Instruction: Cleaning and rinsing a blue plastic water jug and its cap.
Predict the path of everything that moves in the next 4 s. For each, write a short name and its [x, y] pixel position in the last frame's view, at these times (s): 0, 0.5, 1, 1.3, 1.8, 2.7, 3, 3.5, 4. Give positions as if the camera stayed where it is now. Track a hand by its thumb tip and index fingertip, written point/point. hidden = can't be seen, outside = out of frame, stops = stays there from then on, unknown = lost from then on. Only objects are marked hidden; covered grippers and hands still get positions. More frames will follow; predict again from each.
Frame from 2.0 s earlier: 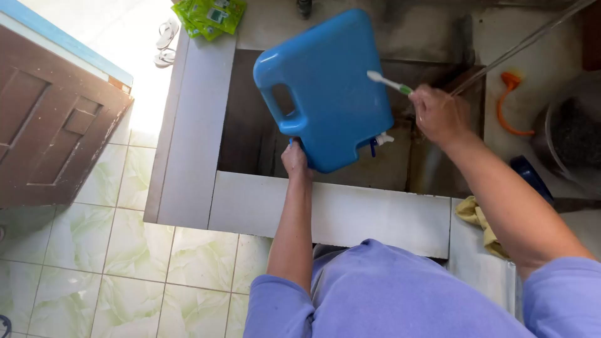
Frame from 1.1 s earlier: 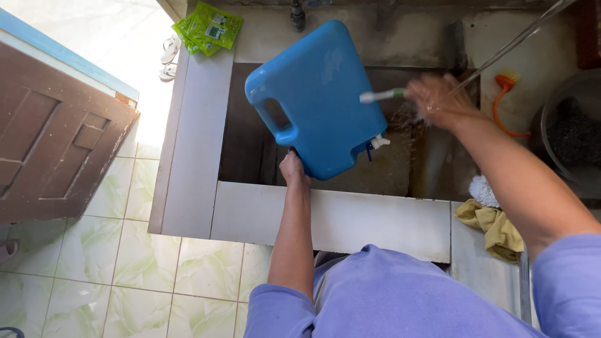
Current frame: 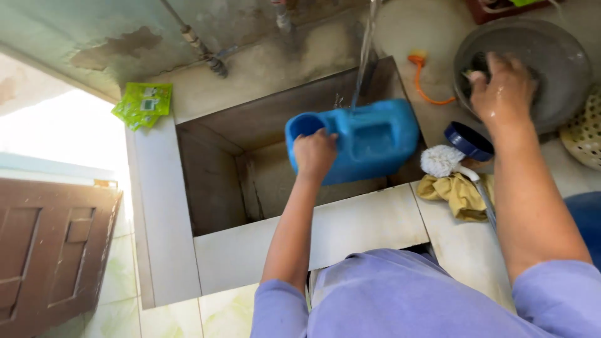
blue plastic water jug: [355, 141] [334, 148] [343, 125] [332, 112] [331, 124] [336, 129] [340, 125] [303, 146] [294, 144]
green and white toothbrush: [474, 79] [493, 96] stops
left hand: [335, 134]/[327, 142] [339, 146]/[332, 146] [352, 131]/[355, 126] [328, 166]/[287, 141] [305, 160]/[285, 145] [305, 159]/[290, 149] [283, 169]/[281, 161] [250, 212]/[205, 174] [203, 203]/[220, 185]
right hand: [476, 77]/[489, 59] [357, 165]/[371, 144] [370, 149]/[380, 144] [354, 163]/[361, 153] [317, 178]/[322, 167] [317, 175]/[322, 167] [317, 163]/[323, 157] [278, 190]/[277, 163] [292, 128]/[279, 127]

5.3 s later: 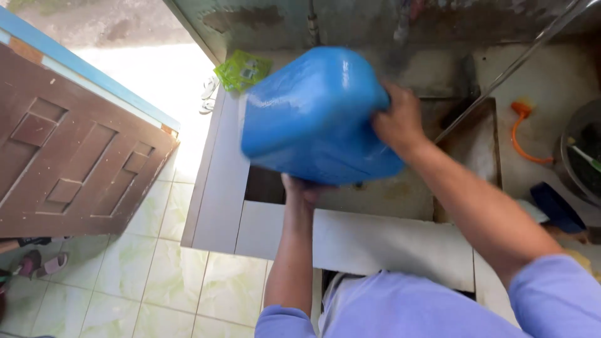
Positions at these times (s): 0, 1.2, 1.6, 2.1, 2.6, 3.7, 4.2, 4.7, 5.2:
blue plastic water jug: [319, 117] [332, 131] [346, 77] [359, 74] [363, 128] [367, 147] stops
left hand: [291, 154]/[320, 149] [293, 163]/[317, 155] [326, 160]/[335, 156] [337, 140]/[347, 133] [297, 172]/[318, 161] [296, 167]/[319, 165] stops
right hand: [377, 109]/[371, 91] [370, 116]/[370, 108] [400, 78]/[396, 89] [401, 82]/[385, 79] [382, 121]/[380, 108] [372, 136]/[371, 130] stops

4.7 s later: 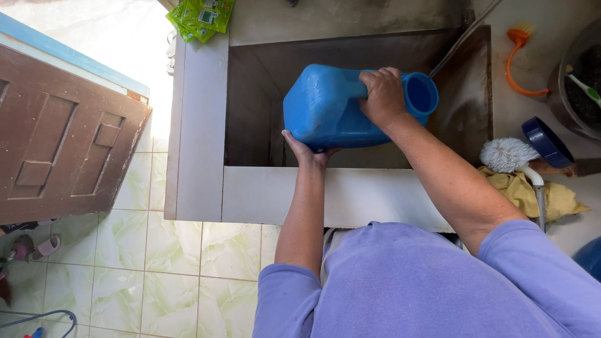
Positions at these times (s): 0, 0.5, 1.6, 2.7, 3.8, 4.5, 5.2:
blue plastic water jug: [353, 107] [352, 107] [337, 102] [305, 94] [318, 6] [344, 9] [350, 50]
left hand: [279, 133]/[302, 130] [280, 132]/[301, 130] [273, 144]/[289, 127] [250, 150]/[263, 116] [346, 102]/[363, 96] [329, 107]/[333, 105] [317, 118]/[306, 127]
right hand: [360, 95]/[360, 87] [360, 97]/[362, 86] [355, 97]/[352, 80] [357, 84]/[365, 69] [367, 8]/[366, 16] [398, 26]/[388, 19] [391, 34]/[392, 41]

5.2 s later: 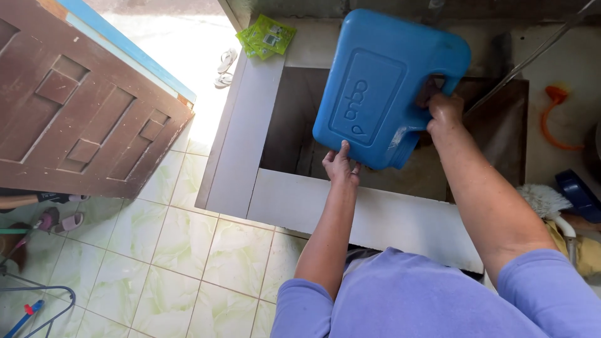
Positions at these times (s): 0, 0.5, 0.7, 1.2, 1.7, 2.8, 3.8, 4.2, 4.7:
blue plastic water jug: [387, 88] [386, 92] [391, 93] [404, 131] [399, 135] [400, 139] [400, 143] stops
left hand: [346, 143]/[333, 149] [349, 150]/[334, 156] [355, 151]/[340, 156] [325, 163]/[359, 145] [325, 161]/[354, 148] [326, 160]/[349, 158] [328, 162]/[353, 158] [327, 159]/[350, 160] [328, 157]/[350, 161]
right hand: [427, 80]/[427, 87] [431, 98]/[430, 91] [432, 87]/[431, 86] [395, 131]/[388, 121] [391, 129]/[389, 124] [393, 127]/[391, 124] [398, 129]/[394, 126] [398, 130]/[397, 128] [399, 130]/[398, 129]

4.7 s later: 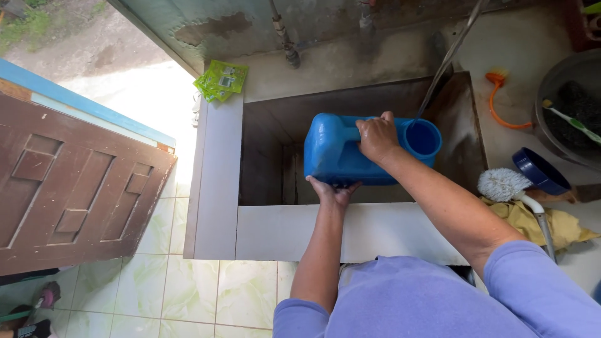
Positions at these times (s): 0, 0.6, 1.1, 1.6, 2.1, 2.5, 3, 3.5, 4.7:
blue plastic water jug: [368, 150] [354, 144] [358, 161] [333, 126] [364, 134] [362, 138] [325, 113] [309, 81] [329, 83]
left hand: [304, 177]/[329, 176] [300, 184]/[323, 165] [314, 184]/[338, 165] [299, 169]/[318, 153] [323, 170]/[354, 161] [327, 176]/[349, 166] [330, 175]/[352, 171] [328, 149]/[347, 138] [305, 164]/[334, 146]
right hand: [363, 138]/[362, 137] [353, 144]/[350, 134] [349, 153]/[351, 146] [360, 135]/[360, 124] [360, 132]/[359, 122] [350, 135]/[349, 123] [354, 101]/[354, 89] [354, 75]/[358, 86] [367, 89]/[367, 94]

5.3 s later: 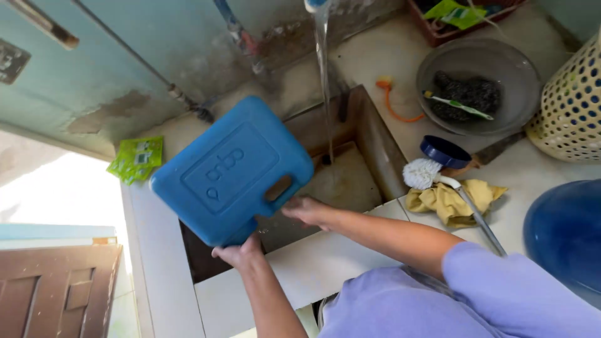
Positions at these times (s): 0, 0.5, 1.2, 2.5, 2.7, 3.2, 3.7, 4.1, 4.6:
blue plastic water jug: [233, 171] [278, 173] [284, 187] [276, 180] [266, 182] [250, 187] [248, 188] [255, 193] [259, 187]
green and white toothbrush: [458, 105] [446, 96] [387, 95] [279, 212] [266, 218] [249, 229] [252, 233] [256, 244] [247, 226]
left hand: [210, 250]/[222, 217] [228, 237]/[240, 214] [239, 234]/[256, 222] [226, 251]/[241, 233] [220, 259]/[235, 241] [219, 270]/[228, 246] [218, 272]/[227, 247] [221, 271]/[231, 246] [221, 268]/[233, 243]
right hand: [282, 210]/[284, 207] [448, 87]/[448, 83] [402, 99]/[402, 98] [302, 211]/[293, 201] [292, 218]/[281, 206] [276, 235]/[267, 221] [276, 232]/[269, 221] [281, 240]/[273, 228] [275, 227]/[270, 217]

